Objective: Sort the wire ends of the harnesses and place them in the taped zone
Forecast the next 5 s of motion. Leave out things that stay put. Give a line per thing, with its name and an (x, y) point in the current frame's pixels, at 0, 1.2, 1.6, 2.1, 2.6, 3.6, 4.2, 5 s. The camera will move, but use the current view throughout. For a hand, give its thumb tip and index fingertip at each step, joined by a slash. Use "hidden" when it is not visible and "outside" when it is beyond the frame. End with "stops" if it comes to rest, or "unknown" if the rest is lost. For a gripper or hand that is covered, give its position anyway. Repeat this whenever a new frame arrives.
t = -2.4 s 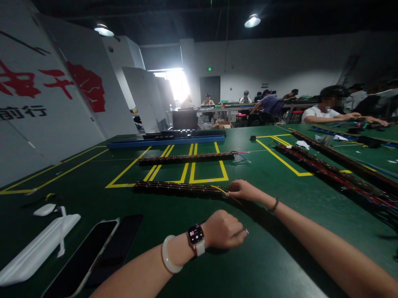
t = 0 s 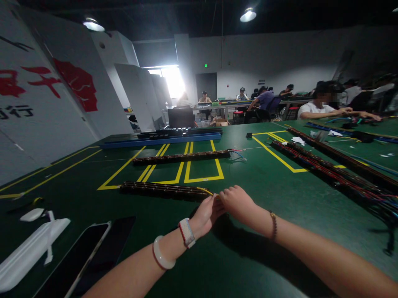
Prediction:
left hand: (218, 195)/(221, 197) (217, 194)/(220, 197) (214, 193)/(218, 195) (213, 197)/(210, 202) (226, 208)/(222, 211) (215, 192)/(217, 194) stops
right hand: (225, 202)/(222, 200) (224, 187)/(223, 187) (223, 191)/(219, 189) (223, 190)/(221, 190) (217, 197)/(217, 186) (219, 200)/(216, 198) (223, 201)/(220, 198) (227, 184)/(223, 183)

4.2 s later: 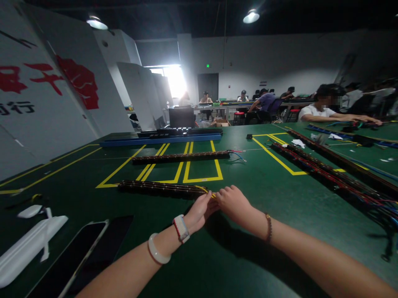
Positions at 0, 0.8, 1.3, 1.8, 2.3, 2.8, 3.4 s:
left hand: (214, 193)/(216, 196) (213, 194)/(217, 196) (216, 196)/(221, 198) (211, 195)/(213, 204) (218, 202)/(213, 204) (226, 204)/(224, 218) (214, 192)/(220, 197)
right hand: (221, 202)/(218, 200) (225, 186)/(222, 184) (222, 191)/(221, 191) (221, 189)/(218, 186) (214, 192)/(215, 188) (216, 196)/(216, 197) (216, 199)/(216, 198)

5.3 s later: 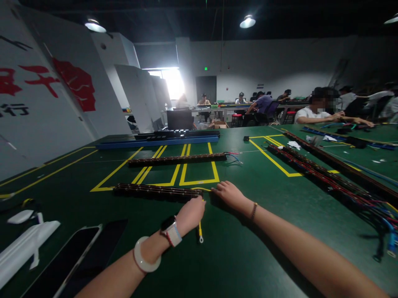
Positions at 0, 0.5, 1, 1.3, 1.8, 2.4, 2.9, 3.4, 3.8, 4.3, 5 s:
black harness strip with yellow wire: (160, 192) (160, 193) (158, 193) (158, 192) (157, 193) (158, 194) (159, 193) (158, 192) (158, 193) (157, 190) (159, 174)
left hand: (206, 203)/(205, 208) (208, 204)/(202, 209) (225, 226)/(218, 228) (216, 201)/(217, 219) (209, 197)/(212, 199) (209, 195)/(214, 199) (210, 199)/(216, 203) (208, 201)/(205, 211) (209, 203)/(203, 207) (225, 228)/(219, 224) (223, 227)/(217, 225)
right hand: (219, 194)/(212, 190) (209, 195)/(209, 185) (209, 200)/(210, 196) (212, 197)/(211, 198) (211, 205)/(209, 202) (218, 199)/(216, 198) (217, 196)/(213, 193) (218, 194)/(212, 192) (213, 191)/(209, 188) (196, 196)/(199, 188) (191, 173)/(194, 168)

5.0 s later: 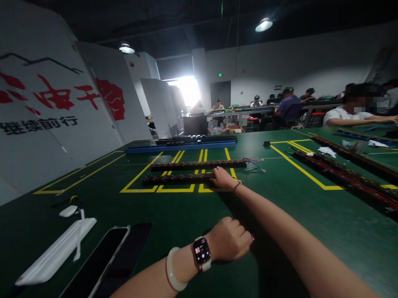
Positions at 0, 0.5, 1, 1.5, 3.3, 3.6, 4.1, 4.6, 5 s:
harness strip with red and blue wires: (342, 180) (342, 180) (342, 180) (367, 186) (363, 186) (349, 177) hidden (171, 200) (176, 206)
left hand: (250, 243)/(243, 240) (249, 248)/(243, 242) (251, 243)/(244, 240) (249, 241)/(244, 239) (251, 242)/(243, 241) (251, 243)/(244, 242) (256, 258)/(252, 247) (251, 257)/(252, 246) (252, 246)/(250, 239)
right hand: (211, 179)/(213, 174) (208, 174)/(211, 169) (268, 177)/(271, 167) (364, 194)/(387, 198) (350, 193)/(374, 206) (350, 186)/(374, 192) (253, 192)/(260, 184) (190, 206)/(201, 195) (222, 191)/(217, 188)

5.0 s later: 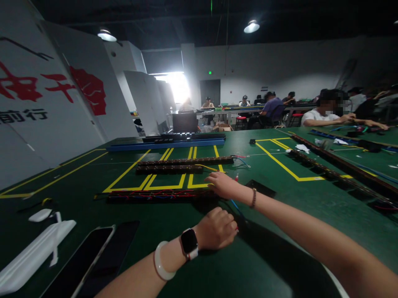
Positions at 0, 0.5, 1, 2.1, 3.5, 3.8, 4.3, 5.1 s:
harness strip with red and blue wires: (160, 195) (169, 195) (178, 195) (176, 200) (170, 201) stops
left hand: (235, 233)/(234, 227) (231, 206)/(231, 215) (238, 204)/(243, 208) (238, 207)/(241, 209) (237, 206)/(239, 214) (237, 206)/(238, 213) (233, 203)/(241, 209) (235, 211)/(235, 212)
right hand: (209, 186)/(205, 183) (227, 184)/(222, 183) (234, 189)/(230, 185) (239, 207)/(239, 205) (232, 188)/(232, 190) (234, 191)/(233, 192) (246, 211)/(237, 207) (211, 189)/(212, 190)

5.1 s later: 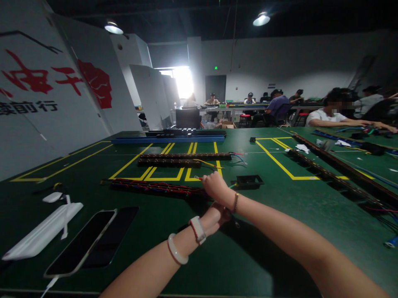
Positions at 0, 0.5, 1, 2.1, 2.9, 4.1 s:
left hand: (226, 204)/(227, 205) (226, 199)/(231, 205) (226, 205)/(221, 220) (227, 199)/(231, 209) (235, 203)/(235, 205) (230, 212)/(235, 216)
right hand: (206, 182)/(206, 184) (233, 193)/(226, 188) (234, 194)/(224, 190) (240, 195)/(231, 185) (234, 205)/(237, 202) (227, 184)/(225, 186)

